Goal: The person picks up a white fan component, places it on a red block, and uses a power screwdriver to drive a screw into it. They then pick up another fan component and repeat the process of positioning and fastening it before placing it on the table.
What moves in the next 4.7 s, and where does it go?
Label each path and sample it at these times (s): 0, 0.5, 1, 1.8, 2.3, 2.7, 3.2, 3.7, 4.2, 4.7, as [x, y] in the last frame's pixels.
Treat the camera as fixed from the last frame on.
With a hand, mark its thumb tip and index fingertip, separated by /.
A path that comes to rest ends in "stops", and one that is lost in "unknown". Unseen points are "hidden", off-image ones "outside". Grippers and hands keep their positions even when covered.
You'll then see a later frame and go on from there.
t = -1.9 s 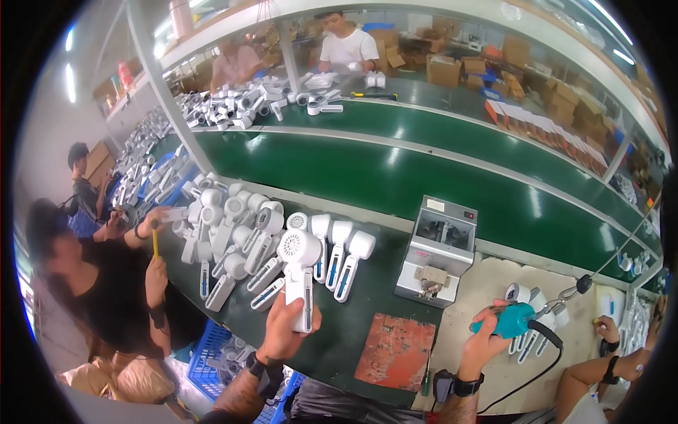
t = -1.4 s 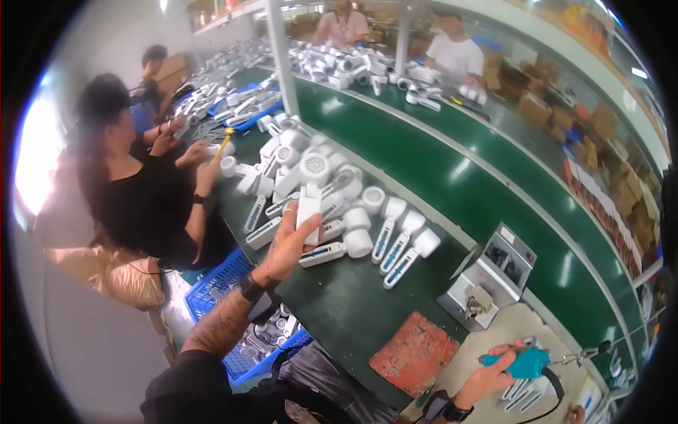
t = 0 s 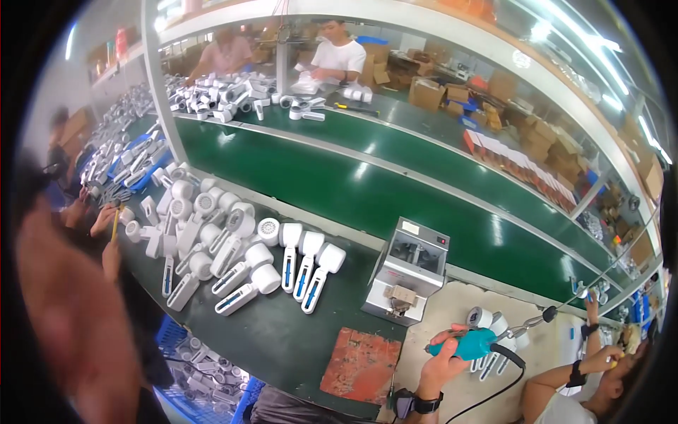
teal power screwdriver: [469, 344] [474, 346] [475, 352] [476, 350] [481, 352] [479, 350] [470, 350] [480, 352] [478, 347] [479, 353]
left hand: [127, 353]/[39, 242] [255, 402]/[149, 330] [229, 382]/[141, 320] [242, 350]/[196, 265] [230, 369]/[175, 287] [274, 371]/[245, 282] [282, 373]/[263, 293] [229, 367]/[192, 277] [220, 374]/[182, 286] [211, 343]/[185, 249]

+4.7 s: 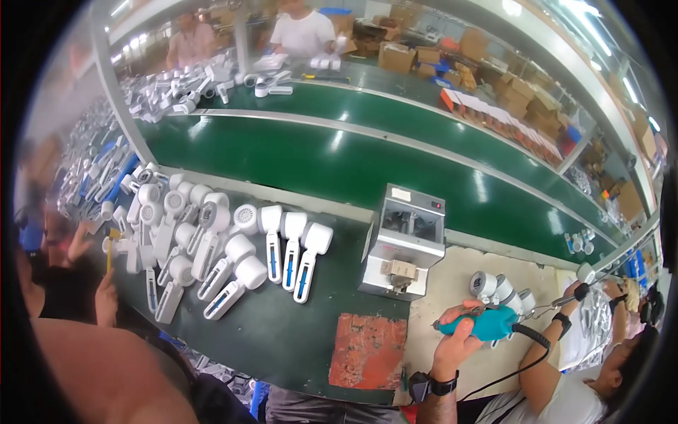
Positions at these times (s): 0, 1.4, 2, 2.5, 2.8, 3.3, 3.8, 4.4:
teal power screwdriver: [487, 324] [478, 323] [482, 316] [464, 325] [501, 379] [508, 389] [502, 397] [511, 369]
white handheld fan component: [481, 290] [481, 290] [481, 290] [481, 290] [481, 290] [481, 290] [481, 301] [404, 344]
left hand: [174, 407]/[97, 299] [164, 378]/[96, 255] [187, 394]/[135, 299] outside/[308, 359] [460, 408]/[441, 346] [483, 313]/[470, 304] [473, 316]/[466, 302] [393, 355]/[396, 339]
right hand: [468, 321]/[466, 303] [453, 316]/[459, 302] [463, 314]/[462, 296] [447, 324]/[451, 305] [479, 379]/[483, 354] [489, 390]/[491, 365] [479, 398]/[483, 374] [504, 391]/[481, 343]

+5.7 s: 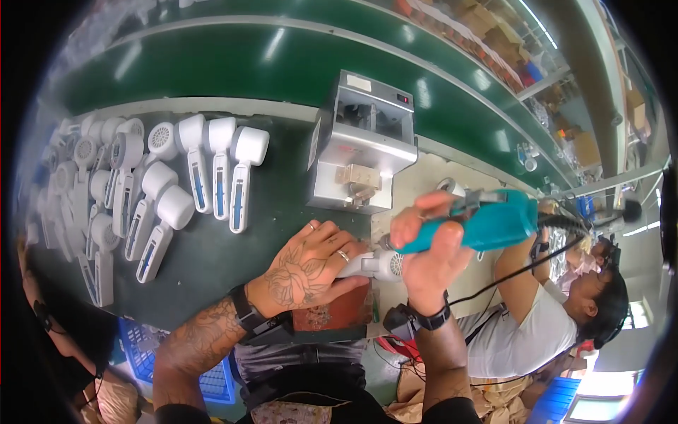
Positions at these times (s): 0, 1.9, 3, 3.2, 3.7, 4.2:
teal power screwdriver: [477, 226] [470, 269] [472, 341] [465, 331] [486, 340] [481, 347]
white handheld fan component: [366, 265] [362, 265] [56, 225] [45, 247] hidden hidden
white handheld fan component: [445, 193] [445, 193] [445, 193] [445, 193] [445, 193] [441, 219]
left hand: [359, 281]/[361, 253] [352, 273]/[360, 252] [63, 239]/[56, 226] [54, 250]/[46, 250] [426, 251]/[417, 228] [434, 233]/[423, 215]
right hand: [455, 237]/[419, 202] [440, 281]/[416, 243] [478, 362]/[440, 323] [472, 348]/[434, 312] [468, 360]/[452, 318] [466, 366]/[449, 325]

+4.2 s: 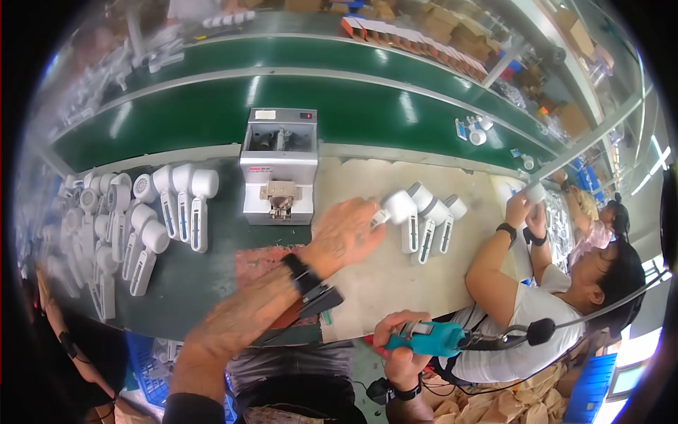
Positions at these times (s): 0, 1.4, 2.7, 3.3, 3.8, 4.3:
teal power screwdriver: [429, 339] [348, 206] [312, 155] [350, 237] [360, 233] [392, 324]
white handheld fan component: [383, 215] [303, 263] [295, 263] [296, 263] [296, 259] [190, 251]
left hand: [377, 229]/[365, 215] [297, 275]/[296, 248] [288, 274]/[294, 250] [286, 272]/[294, 249] [288, 269]/[296, 243] [175, 276]/[159, 256]
right hand: [401, 359]/[394, 318] [309, 218]/[312, 196] [277, 157]/[279, 160] [316, 247]/[319, 227] [314, 247]/[318, 238] [445, 312]/[394, 294]

